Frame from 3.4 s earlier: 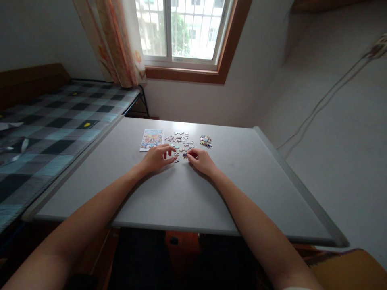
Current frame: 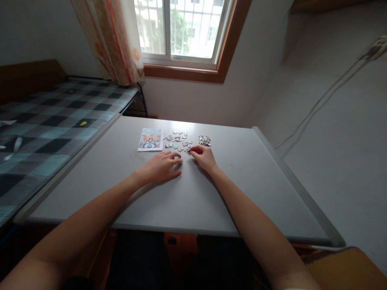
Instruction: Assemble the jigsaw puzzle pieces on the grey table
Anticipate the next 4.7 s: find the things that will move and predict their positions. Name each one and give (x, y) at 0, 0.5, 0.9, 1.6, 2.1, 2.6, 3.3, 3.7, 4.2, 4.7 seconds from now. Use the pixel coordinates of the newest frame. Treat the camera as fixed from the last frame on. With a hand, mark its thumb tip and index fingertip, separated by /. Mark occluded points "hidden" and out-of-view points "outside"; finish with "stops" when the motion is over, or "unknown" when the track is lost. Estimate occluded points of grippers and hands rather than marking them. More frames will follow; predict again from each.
blue-purple jigsaw piece: (189, 151) (186, 155) (186, 158) (187, 158) (186, 159) (187, 158) (185, 159) stops
left hand: (181, 172)/(183, 164) (181, 172)/(186, 164) (181, 171)/(186, 164) (181, 172)/(186, 164) (181, 171)/(186, 164) (181, 172)/(187, 162) (181, 165)/(183, 159) stops
right hand: (190, 152)/(188, 151) (187, 154)/(187, 153) (188, 156)/(186, 156) (189, 157)/(185, 156) (188, 159)/(183, 160) (190, 157)/(186, 157) (190, 154)/(188, 155) (185, 160)/(181, 159) (187, 157)/(182, 157) (193, 155)/(190, 156)

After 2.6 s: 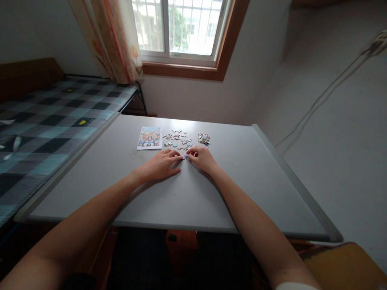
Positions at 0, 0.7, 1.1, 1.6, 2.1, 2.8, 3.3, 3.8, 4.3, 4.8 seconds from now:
left hand: (181, 170)/(186, 160) (180, 163)/(182, 157) (178, 162)/(179, 160) (178, 164)/(182, 156) (179, 165)/(183, 160) (179, 165)/(183, 160) (178, 163)/(179, 160) (177, 161)/(172, 163) stops

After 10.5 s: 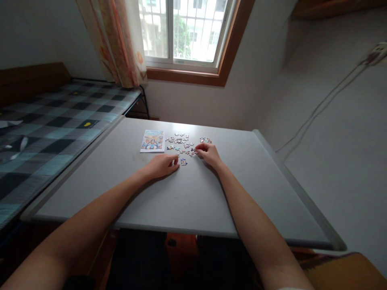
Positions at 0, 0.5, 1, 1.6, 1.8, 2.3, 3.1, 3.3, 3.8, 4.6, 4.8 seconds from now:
blue patterned jigsaw piece: (193, 150) (193, 149) (192, 150) (193, 149) (193, 150) (193, 150) (192, 150) (193, 150) (185, 156) (184, 159) (185, 159)
left hand: (179, 165)/(175, 166) (179, 165)/(175, 166) (179, 165)/(175, 166) (179, 165)/(175, 166) (179, 165)/(175, 166) (179, 165)/(175, 166) (179, 165)/(177, 165) (182, 168)/(183, 164) (182, 171)/(186, 165) stops
right hand: (196, 150)/(195, 150) (195, 150)/(195, 150) (195, 150)/(195, 149) (196, 150)/(194, 149) (196, 151)/(194, 149) (196, 151)/(195, 149) (195, 151)/(194, 150) (195, 151)/(194, 150) (188, 155)/(186, 154) (188, 157)/(184, 158) (188, 158)/(184, 159)

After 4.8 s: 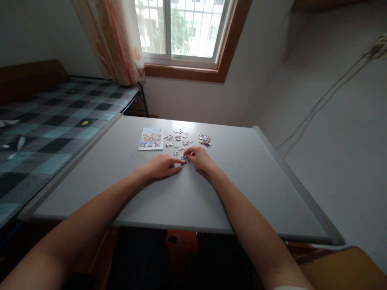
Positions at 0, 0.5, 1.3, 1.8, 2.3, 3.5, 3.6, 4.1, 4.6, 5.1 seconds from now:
left hand: (181, 169)/(185, 164) (181, 168)/(185, 163) (180, 165)/(182, 158) (180, 164)/(180, 158) (180, 164)/(178, 160) (181, 161)/(178, 161) stops

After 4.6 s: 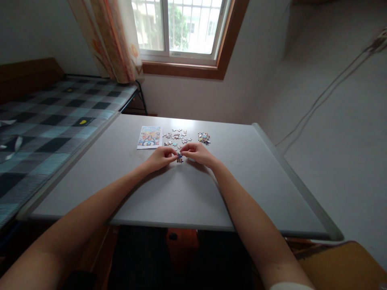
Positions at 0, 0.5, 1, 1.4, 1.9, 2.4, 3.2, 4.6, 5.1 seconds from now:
small multicolored jigsaw piece: (180, 160) (179, 160) (179, 160) (179, 160) (179, 160) (179, 160) (179, 160) (176, 153) (175, 153)

